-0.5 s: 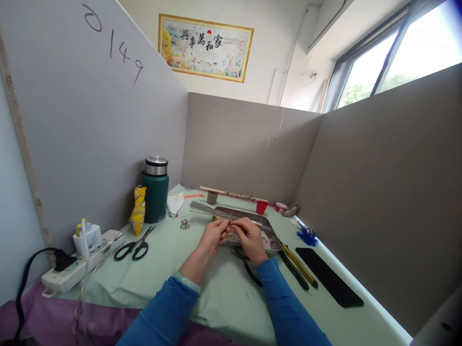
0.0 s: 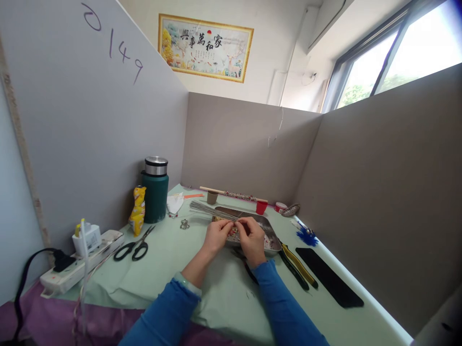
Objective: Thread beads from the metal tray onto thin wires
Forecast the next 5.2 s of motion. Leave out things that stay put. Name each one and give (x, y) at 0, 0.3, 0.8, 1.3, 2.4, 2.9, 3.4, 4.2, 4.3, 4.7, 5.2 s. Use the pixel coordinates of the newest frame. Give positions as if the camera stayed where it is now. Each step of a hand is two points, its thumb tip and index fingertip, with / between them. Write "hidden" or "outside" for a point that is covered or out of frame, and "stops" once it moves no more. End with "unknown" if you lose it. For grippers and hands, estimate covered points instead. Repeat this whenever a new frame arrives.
left hand: (234, 223)/(233, 233) (231, 228)/(235, 234) (238, 225)/(239, 233) (246, 234)/(242, 244) (235, 221)/(238, 228) (233, 218)/(238, 235) (230, 217)/(242, 233) (232, 224)/(231, 231) (231, 224)/(229, 231) (233, 223)/(237, 223) (238, 226)/(242, 234)
right hand: (239, 222)/(237, 224) (238, 223)/(236, 227) (250, 216)/(246, 222) (242, 222)/(243, 229) (247, 222)/(242, 223) (239, 225)/(235, 231) (241, 223)/(239, 227) (236, 228)/(235, 230) (236, 229)/(235, 233) (235, 227)/(233, 233) (239, 226)/(240, 229)

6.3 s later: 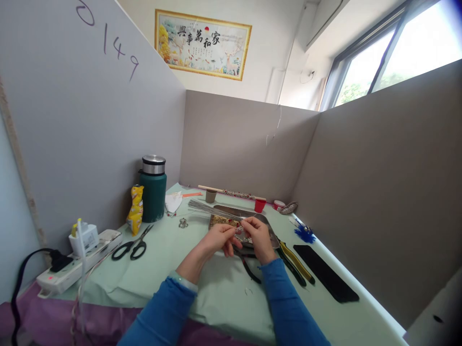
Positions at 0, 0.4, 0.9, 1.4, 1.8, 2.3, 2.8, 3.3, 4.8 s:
left hand: (240, 228)/(242, 234) (236, 226)/(239, 226) (236, 224)/(233, 226) (237, 223)/(237, 221) (244, 238)/(251, 233) (243, 234)/(246, 232) (239, 228)/(237, 236) (236, 233)/(234, 239) (235, 227)/(232, 235)
right hand: (242, 221)/(243, 225) (241, 222)/(238, 223) (235, 226)/(234, 231) (244, 221)/(244, 227) (246, 223)/(248, 228) (246, 221)/(245, 226) (241, 225)/(240, 229) (238, 229)/(234, 235) (238, 225)/(236, 224)

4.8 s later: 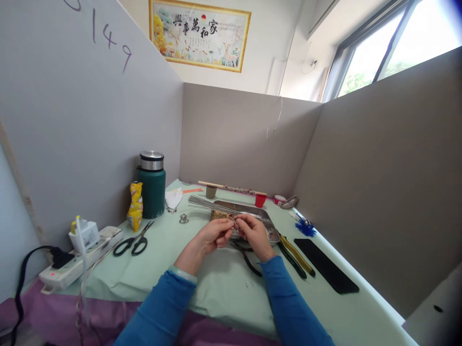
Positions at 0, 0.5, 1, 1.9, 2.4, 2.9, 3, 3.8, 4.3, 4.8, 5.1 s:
left hand: (235, 222)/(232, 230) (238, 221)/(235, 228) (240, 219)/(245, 225) (242, 227)/(240, 226) (237, 220)/(238, 218) (236, 219)/(234, 224) (236, 219)/(233, 225) (232, 217)/(229, 223) stops
right hand: (238, 219)/(236, 219) (238, 219)/(239, 222) (247, 215)/(246, 219) (242, 216)/(242, 219) (240, 216)/(239, 221) (243, 215)/(240, 220) (250, 211)/(246, 214) (247, 232)/(245, 230) (257, 230)/(254, 228) (256, 227)/(249, 224) (257, 229)/(250, 228)

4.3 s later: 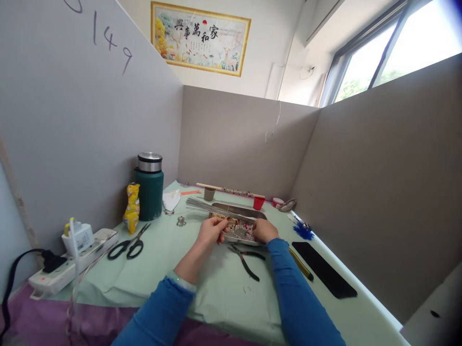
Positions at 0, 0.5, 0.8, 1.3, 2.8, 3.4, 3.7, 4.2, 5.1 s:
right hand: (255, 233)/(251, 231) (254, 230)/(247, 227) (255, 232)/(248, 231) (252, 233)/(249, 232) (243, 216)/(240, 216) stops

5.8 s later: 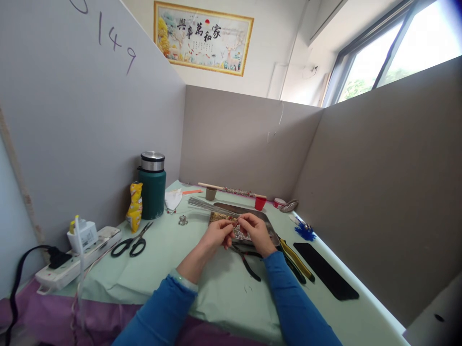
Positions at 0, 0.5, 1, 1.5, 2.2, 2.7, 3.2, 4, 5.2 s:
left hand: (237, 225)/(236, 227) (236, 223)/(233, 231) (238, 225)/(233, 231) (231, 220)/(230, 226) (234, 223)/(232, 229) (231, 220)/(231, 227) (230, 222)/(229, 228) (228, 221)/(228, 225) (242, 233)/(238, 241)

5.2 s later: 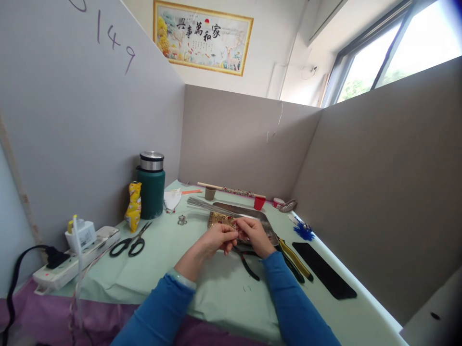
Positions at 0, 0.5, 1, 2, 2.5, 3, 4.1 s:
left hand: (241, 233)/(237, 240) (242, 235)/(237, 244) (241, 227)/(238, 237) (236, 226)/(239, 230) (238, 229)/(240, 229) (240, 233)/(239, 227) (233, 217)/(232, 223)

